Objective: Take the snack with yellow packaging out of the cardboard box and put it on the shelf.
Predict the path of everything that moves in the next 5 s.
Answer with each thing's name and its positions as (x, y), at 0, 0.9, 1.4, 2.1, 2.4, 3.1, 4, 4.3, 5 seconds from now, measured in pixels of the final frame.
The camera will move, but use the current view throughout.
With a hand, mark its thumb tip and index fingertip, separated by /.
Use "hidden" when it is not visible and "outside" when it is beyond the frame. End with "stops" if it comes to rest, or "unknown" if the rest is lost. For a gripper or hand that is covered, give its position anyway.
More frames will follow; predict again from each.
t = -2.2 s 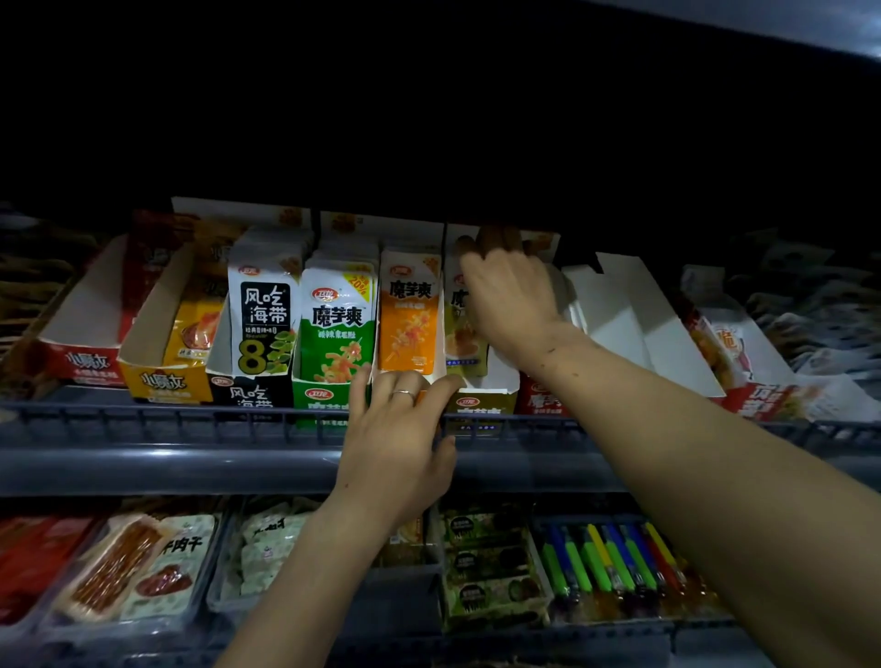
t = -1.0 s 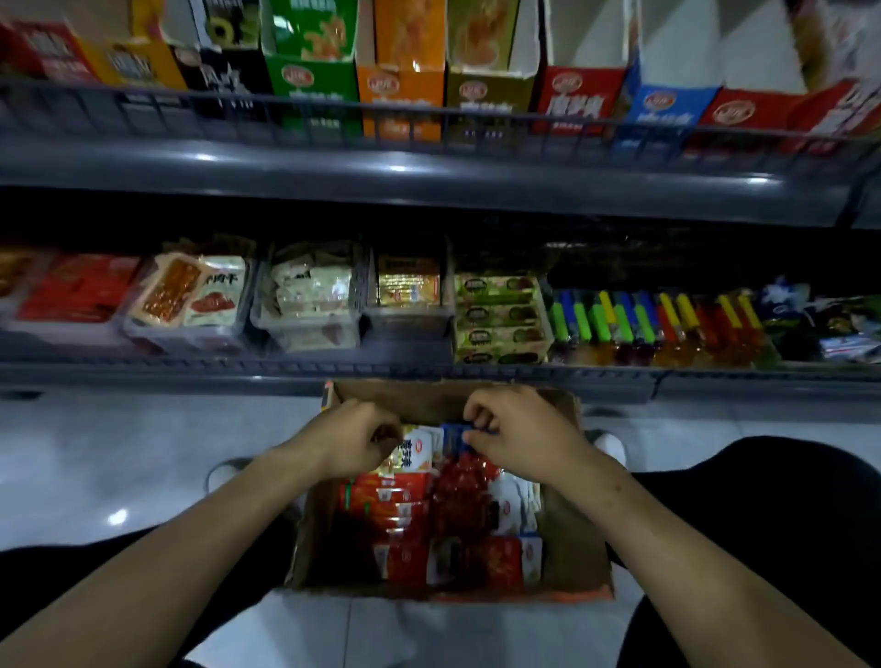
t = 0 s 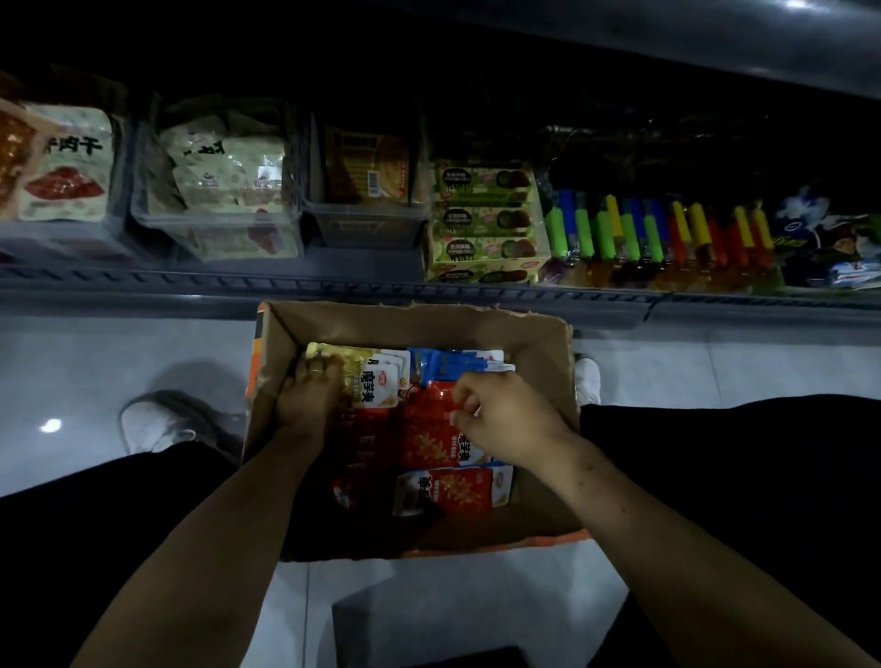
pair of yellow snack packets: (361, 376) (445, 409) (474, 413) (467, 357) (464, 358) (560, 203) outside hidden outside
left hand: (332, 408)/(327, 371) (362, 399)/(373, 389) (352, 391)/(349, 385) (418, 402)/(430, 363) (447, 425)/(428, 355) (497, 215)/(516, 161) outside outside outside
right hand: (450, 410)/(455, 400) (475, 408)/(469, 405) (502, 413)/(496, 418) (506, 354)/(490, 336) (504, 355)/(488, 317) (592, 210)/(656, 106) outside unknown

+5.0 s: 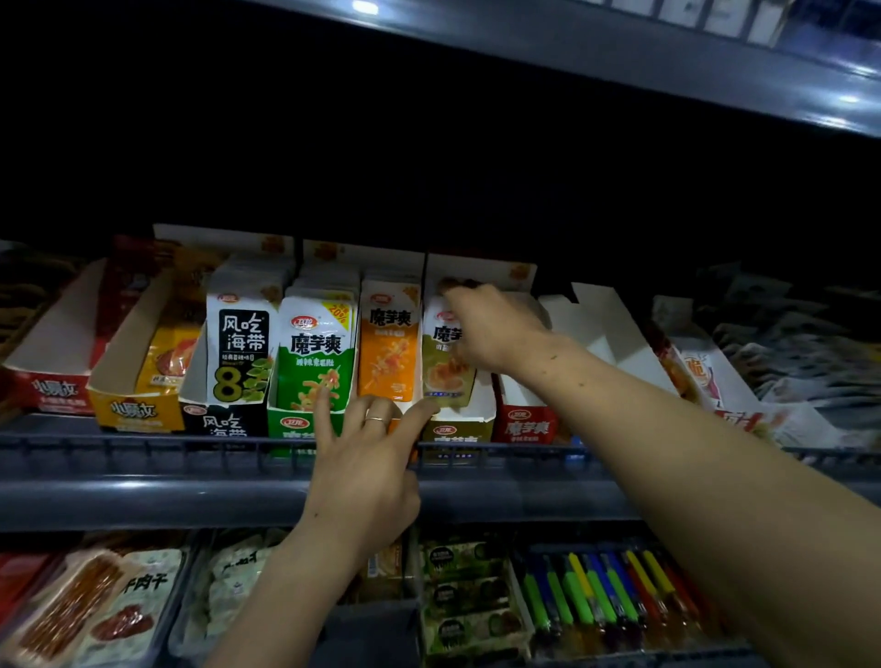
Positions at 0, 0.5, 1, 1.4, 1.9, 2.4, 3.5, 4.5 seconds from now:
pair of yellow snack packets: (449, 347) (444, 349) (467, 374) stops
yellow snack packet: outside outside outside outside outside outside outside (498, 305)
left hand: (403, 479)/(429, 402) (402, 481)/(426, 404) (425, 512)/(432, 487) outside outside outside outside (415, 477)/(436, 408)
right hand: (461, 337)/(445, 302) (460, 354)/(453, 293) (479, 490)/(480, 480) outside outside outside outside (526, 299)/(512, 255)

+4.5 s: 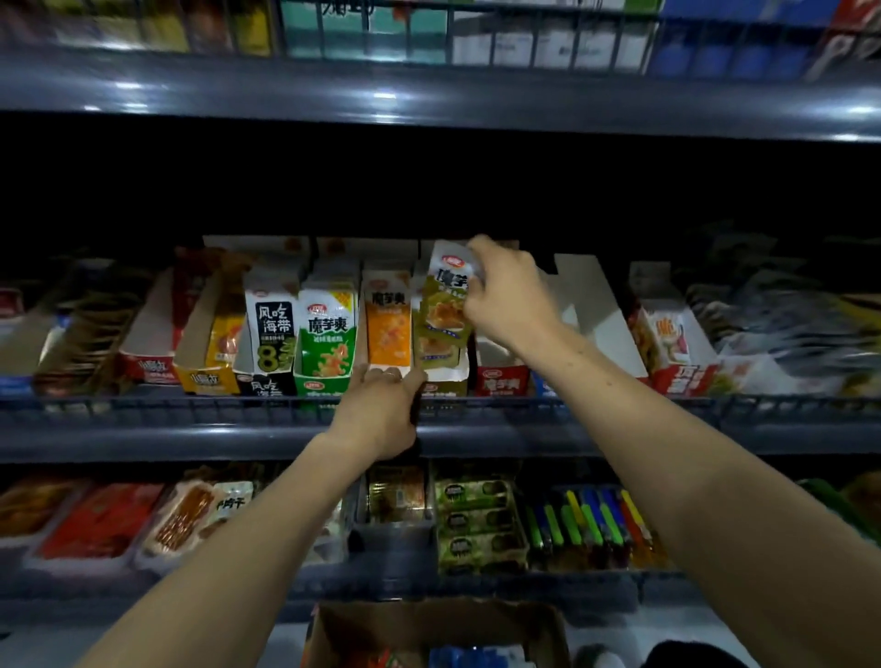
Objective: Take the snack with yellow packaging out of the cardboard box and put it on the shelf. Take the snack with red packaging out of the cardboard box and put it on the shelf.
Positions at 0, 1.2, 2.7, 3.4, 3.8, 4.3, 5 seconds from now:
yellow snack packet: (447, 291) (440, 322) hidden hidden hidden hidden (440, 317)
pair of red snack packets: hidden hidden outside outside outside outside (455, 532)
left hand: (403, 421)/(421, 369) (405, 411)/(421, 355) outside outside outside outside (436, 515)/(427, 517)
right hand: (475, 283)/(464, 247) (471, 335)/(455, 298) outside outside outside outside (450, 530)/(454, 489)

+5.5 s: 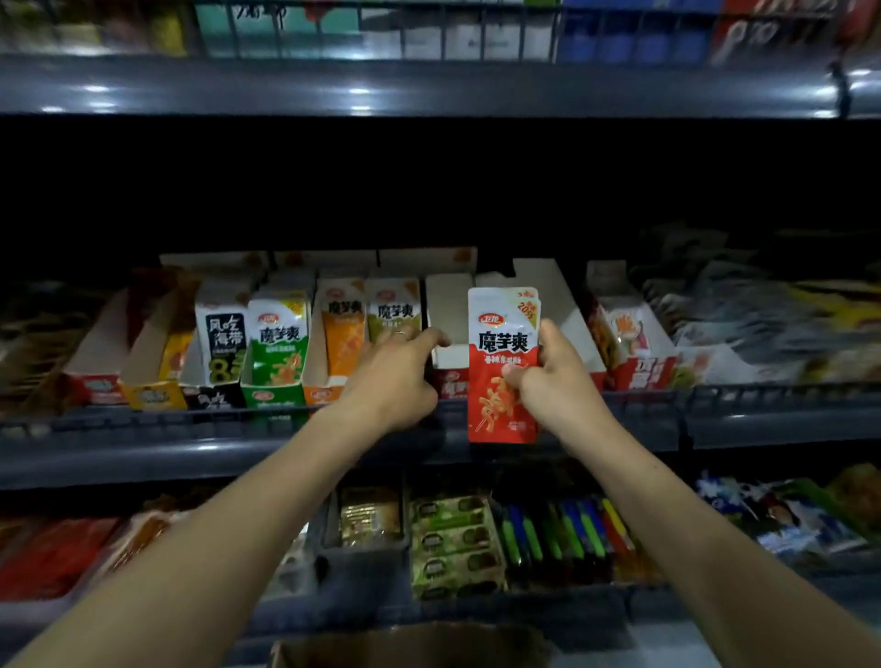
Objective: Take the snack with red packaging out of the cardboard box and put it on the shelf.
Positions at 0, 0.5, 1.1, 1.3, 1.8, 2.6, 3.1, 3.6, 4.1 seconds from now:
pair of red snack packets: (502, 365) (500, 298) (449, 333) (448, 335) (447, 323) stops
left hand: (426, 384)/(448, 334) (424, 397)/(433, 376) (430, 421)/(437, 383) (431, 425)/(438, 381) (432, 423)/(438, 380) (430, 424)/(435, 383) (420, 412)/(437, 364) outside outside
right hand: (503, 360)/(506, 338) (502, 292)/(509, 271) (454, 298)/(453, 285) (446, 294)/(439, 284) (439, 293)/(426, 260) (448, 308)/(441, 290) (469, 389)/(459, 385) (456, 659)/(454, 647) outside

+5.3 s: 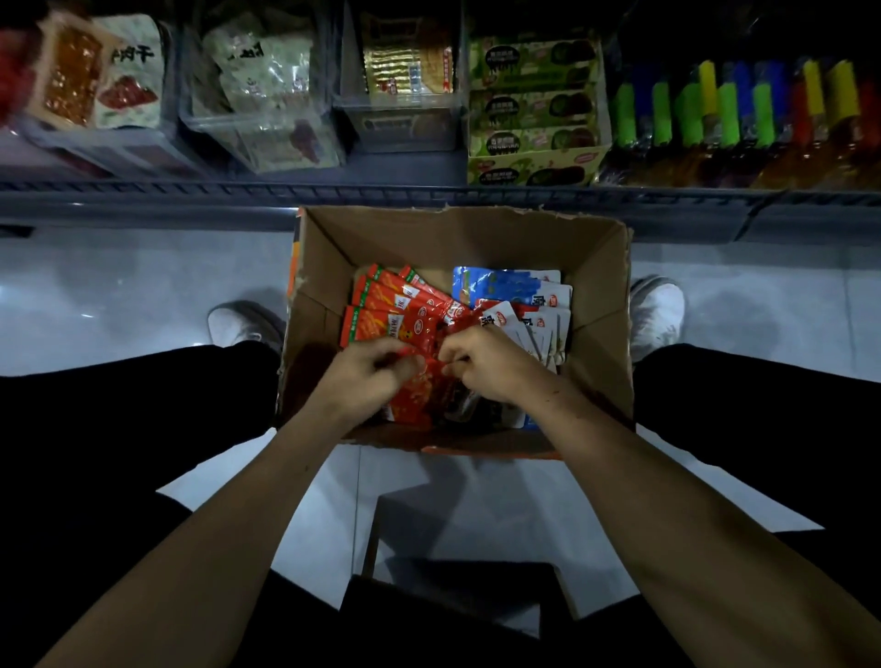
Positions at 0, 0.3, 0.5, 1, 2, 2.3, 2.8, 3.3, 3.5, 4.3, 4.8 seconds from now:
pair of red snack packets: (417, 386) (405, 367) (400, 353) (438, 319) (440, 251) (473, 170) hidden hidden hidden hidden hidden
left hand: (417, 359)/(423, 358) (369, 360)/(384, 350) (368, 346)/(377, 340) (385, 314)/(395, 311) (413, 274)/(401, 257) (443, 188)/(427, 174) unknown
right hand: (446, 370)/(437, 368) (496, 351)/(509, 342) (496, 360)/(517, 348) (543, 295)/(529, 287) (463, 252)/(506, 192) (492, 163)/(551, 94) unknown

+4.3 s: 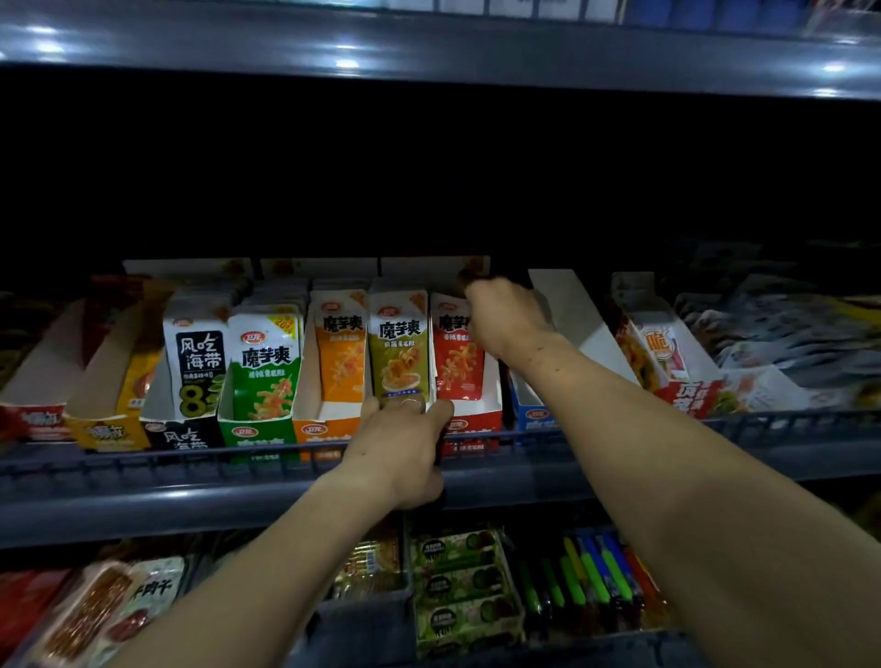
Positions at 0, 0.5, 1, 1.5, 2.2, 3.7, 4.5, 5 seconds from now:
pair of red snack packets: (458, 346) (460, 344) (463, 375) stops
red snack packet: hidden hidden hidden outside outside outside outside (498, 553)
left hand: (443, 465)/(450, 402) (440, 465)/(450, 400) (430, 444)/(445, 395) outside outside outside outside (422, 549)/(422, 541)
right hand: (472, 309)/(467, 293) (481, 323)/(475, 301) (505, 465)/(500, 459) outside outside outside outside (493, 517)/(514, 475)

